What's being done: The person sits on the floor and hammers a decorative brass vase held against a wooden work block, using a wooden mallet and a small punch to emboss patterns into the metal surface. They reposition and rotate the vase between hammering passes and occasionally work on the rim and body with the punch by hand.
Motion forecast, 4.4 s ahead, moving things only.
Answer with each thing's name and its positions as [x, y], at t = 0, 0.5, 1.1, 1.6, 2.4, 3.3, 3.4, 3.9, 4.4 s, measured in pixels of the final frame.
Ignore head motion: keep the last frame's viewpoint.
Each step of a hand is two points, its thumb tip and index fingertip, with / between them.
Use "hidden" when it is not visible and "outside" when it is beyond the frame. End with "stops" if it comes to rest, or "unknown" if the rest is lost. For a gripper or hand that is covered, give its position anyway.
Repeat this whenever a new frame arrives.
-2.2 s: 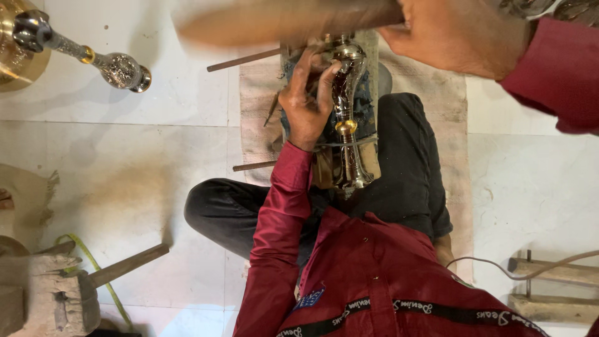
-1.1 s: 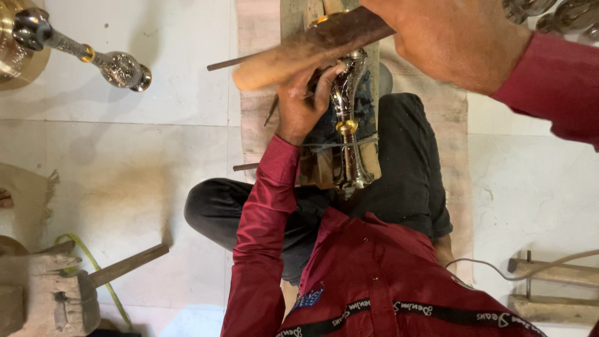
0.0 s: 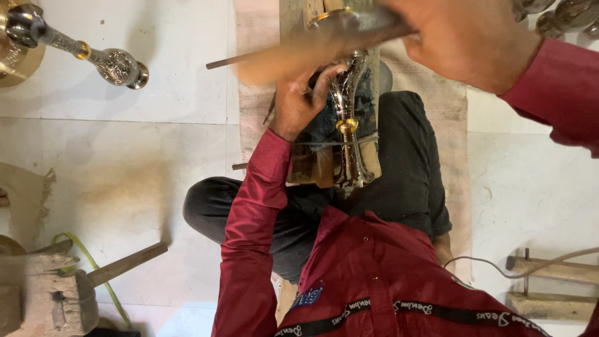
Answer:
wooden mallet stick: [337, 39] [339, 35] [340, 27] [380, 21] [409, 45] [462, 19] [415, 11] [448, 20] [471, 33]
small metal punch: [318, 72] [318, 71] [315, 61] [313, 53] [364, 32] [366, 36] [367, 36] stops
left hand: [335, 69]/[336, 48] [334, 71]/[340, 55] [332, 71]/[335, 51] [324, 53]/[320, 45] [360, 49]/[367, 3] [364, 51]/[376, 7] [365, 51]/[379, 8] [367, 51]/[383, 8] [370, 50]/[386, 11]
right hand: [403, 33]/[394, 12] [410, 36]/outside [402, 39]/[396, 5] [421, 43]/[426, 13] [427, 79]/[435, 63] [432, 27]/[444, 23] [430, 33]/[441, 18] [436, 34]/[440, 22] [442, 39]/[453, 30]

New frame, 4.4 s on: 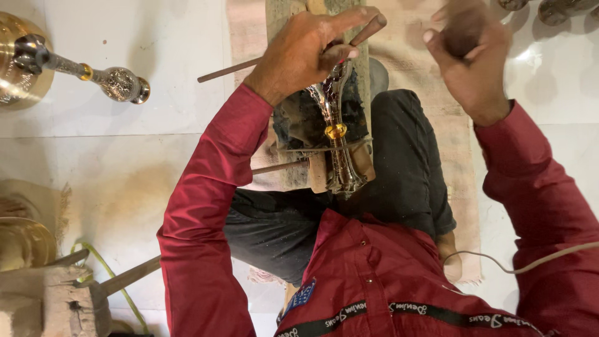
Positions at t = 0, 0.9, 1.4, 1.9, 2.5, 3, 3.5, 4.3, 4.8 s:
wooden mallet stick: [463, 26] [388, 60] [382, 14] [380, 12] [378, 8] [342, 8] outside [453, 2] [436, 13]
small metal punch: [361, 36] [304, 51] [309, 55] [313, 61] [315, 47] [318, 51] [324, 38] [342, 38] [347, 40]
left hand: [361, 51]/[374, 10] [315, 55]/[292, 24] [316, 59]/[294, 36] [319, 60]/[300, 45] [326, 55]/[308, 23] [329, 55]/[326, 34] [331, 53]/[321, 17] [341, 56]/[344, 27] [339, 55]/[346, 19]
right hand: [434, 35]/[445, 25] [398, 96]/[418, 74] [446, 20]/[442, 4] unknown

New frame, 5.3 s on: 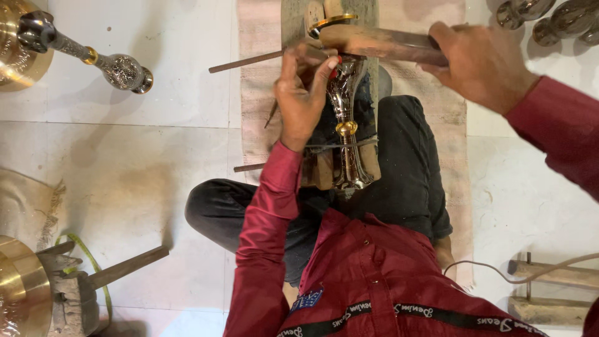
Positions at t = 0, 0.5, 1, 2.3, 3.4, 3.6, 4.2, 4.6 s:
wooden mallet stick: [393, 45] [357, 36] [313, 24] [338, 29] [388, 14] [397, 11] [399, 28] [457, 8]
small metal punch: [320, 54] [318, 67] [317, 70] [319, 68] [321, 62] [323, 57] [334, 49] [335, 51]
left hand: [331, 59]/[319, 47] [327, 67]/[314, 58] [327, 68]/[309, 56] [328, 65]/[318, 52] [331, 63]/[321, 41] [330, 63]/[313, 38] [341, 66]/[325, 31] [342, 65]/[331, 32]

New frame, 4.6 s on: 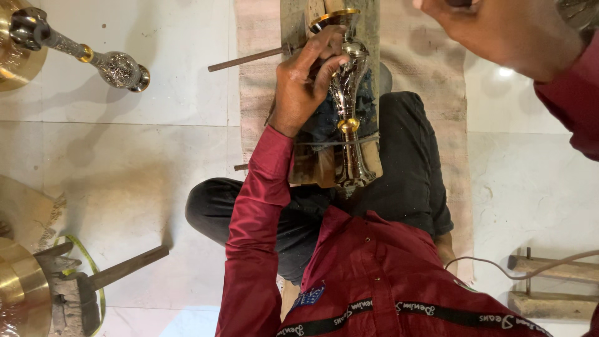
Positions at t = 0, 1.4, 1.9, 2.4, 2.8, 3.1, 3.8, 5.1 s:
wooden mallet stick: [458, 3] [416, 5] [438, 9] [376, 20] [409, 19] [407, 42] [447, 37] [478, 51]
small metal punch: [335, 47] [345, 43] [350, 43] [352, 46] [354, 48] [360, 46] [363, 49] [369, 63]
left hand: [342, 61]/[331, 28] [345, 60]/[344, 27] [345, 61]/[348, 33] [348, 61]/[353, 31] [347, 61]/[355, 32] [350, 62]/[359, 32] [353, 64]/[371, 32] [358, 73]/[380, 46]
right hand: [435, 22]/[453, 18] [429, 32]/[441, 12] [423, 32]/[425, 2] [431, 36]/[433, 14] [434, 43]/[440, 3] [425, 85]/[432, 38] [485, 72]/[490, 22] [515, 75]/[513, 38]

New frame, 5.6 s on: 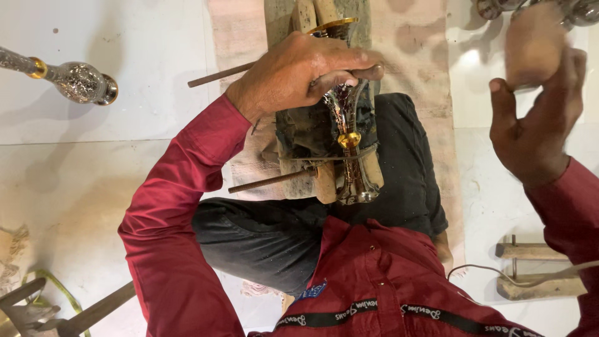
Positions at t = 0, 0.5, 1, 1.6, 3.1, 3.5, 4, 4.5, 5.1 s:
wooden mallet stick: [535, 47] [471, 72] [456, 80] [407, 90] [430, 61] [464, 53] [512, 48] [497, 51] [412, 72]
small metal punch: [365, 74] [366, 77] [363, 79] [312, 63] [349, 77] stops
left hand: [350, 85]/[376, 57] [351, 87]/[376, 63] [342, 89]/[376, 67] [319, 74]/[316, 36] [334, 83]/[358, 59] [338, 83]/[360, 60] [339, 81]/[364, 51] [337, 82]/[364, 56] [345, 86]/[366, 70]
right hand: [508, 85]/[509, 50] [510, 84]/[524, 48] [495, 94]/[499, 71] [418, 129]/[425, 90] [459, 99]/[467, 58] [448, 95]/[466, 50] [453, 91]/[478, 53] [454, 95]/[472, 59] [442, 96]/[453, 65]

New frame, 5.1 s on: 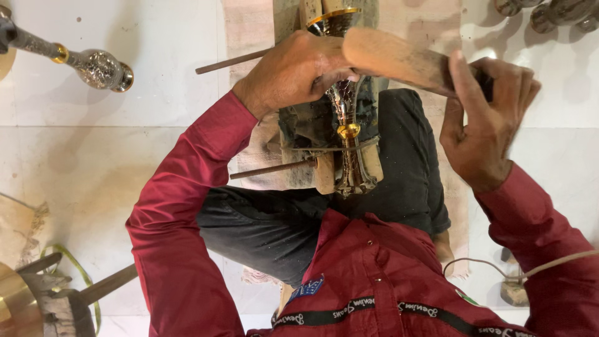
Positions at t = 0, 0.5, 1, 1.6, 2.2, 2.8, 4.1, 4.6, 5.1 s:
wooden mallet stick: [419, 67] [424, 63] [421, 61] [365, 163] [358, 149] [386, 122] [413, 54] [423, 54] [433, 56]
small metal punch: [358, 71] [367, 72] [367, 71] [311, 139] [316, 134] [306, 108] [373, 57] stops
left hand: [351, 80]/[372, 64] [353, 80]/[374, 65] [341, 76]/[376, 58] [316, 136]/[300, 117] [333, 138]/[314, 119] [318, 105]/[303, 91] [360, 60]/[394, 39] [351, 64]/[390, 42] [353, 65]/[365, 54]
right hand: [450, 93]/[461, 61] [450, 96]/[463, 57] [444, 105]/[455, 69] [359, 184]/[368, 156] [351, 185]/[357, 148] [376, 157]/[381, 126] [429, 95]/[459, 53] [439, 103]/[454, 68] [439, 108]/[462, 63]

